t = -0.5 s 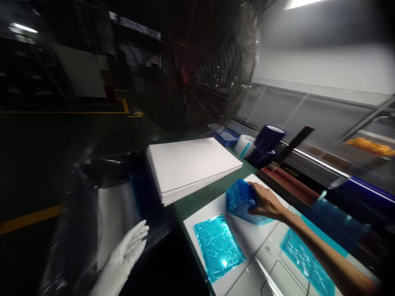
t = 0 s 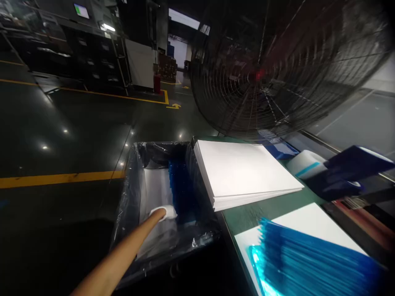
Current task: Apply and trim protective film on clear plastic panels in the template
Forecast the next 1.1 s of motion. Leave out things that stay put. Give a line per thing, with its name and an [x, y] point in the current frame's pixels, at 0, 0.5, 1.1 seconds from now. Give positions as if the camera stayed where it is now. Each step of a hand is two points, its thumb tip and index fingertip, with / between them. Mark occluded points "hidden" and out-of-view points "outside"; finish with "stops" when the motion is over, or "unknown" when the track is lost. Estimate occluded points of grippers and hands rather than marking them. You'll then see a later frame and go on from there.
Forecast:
stack of blue film-covered panels: [235, 219] [165, 200] [184, 219]

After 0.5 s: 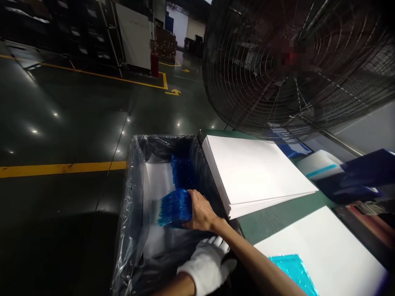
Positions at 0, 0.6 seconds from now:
stack of blue film-covered panels: [175, 208] [192, 220]
left hand: [234, 255]/[231, 238] [228, 282]/[225, 246]
right hand: [184, 225]/[184, 191] [195, 233]/[189, 218]

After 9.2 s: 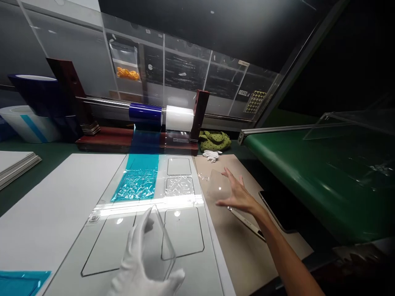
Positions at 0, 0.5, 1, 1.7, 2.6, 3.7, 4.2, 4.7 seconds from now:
slim craft knife: [247, 224] [247, 221] outside outside [251, 253] [250, 224] stops
clear plastic panel: [160, 243] [157, 287] outside outside outside [181, 289] [208, 276] [226, 268]
right hand: [214, 205]/[225, 167] [229, 205]/[232, 201] outside unknown

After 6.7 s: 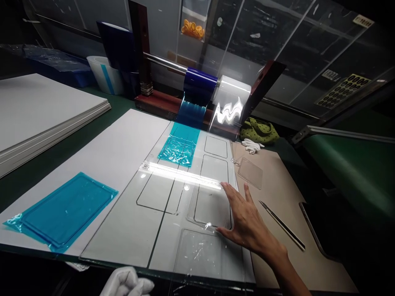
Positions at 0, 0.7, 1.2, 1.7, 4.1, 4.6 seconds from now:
slim craft knife: [282, 224] [282, 224] [282, 224] [282, 224] [297, 226] outside
clear plastic panel: [251, 173] [245, 163] outside [205, 280] [183, 269] outside
right hand: [221, 222]/[223, 184] [245, 148]/[241, 157] outside [257, 287]/[232, 285] [291, 226]/[279, 215] unknown

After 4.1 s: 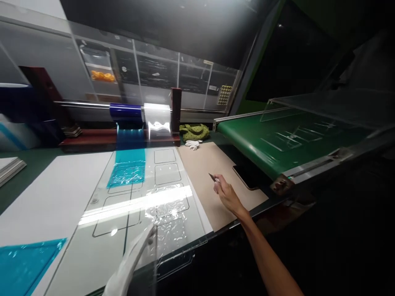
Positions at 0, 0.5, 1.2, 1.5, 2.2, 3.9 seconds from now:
slim craft knife: [215, 180] [169, 269] [167, 276] [171, 281] [219, 189] hidden
clear plastic panel: [150, 255] [151, 282] [165, 287] [162, 287] [166, 239] [161, 173]
left hand: [162, 279]/[152, 229] outside/[151, 229] [155, 253]/[169, 232] outside/[163, 231] [161, 228]/[129, 196] [110, 177]/[100, 175]
right hand: [214, 182]/[210, 180] outside/[167, 288] outside outside [189, 220]/[196, 187] [172, 183]/[169, 153]

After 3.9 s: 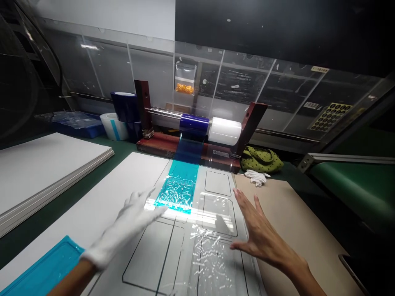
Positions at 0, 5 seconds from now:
clear plastic panel: [217, 217] outside
left hand: [163, 201]/[154, 189] outside
right hand: [229, 241]/[236, 193] outside

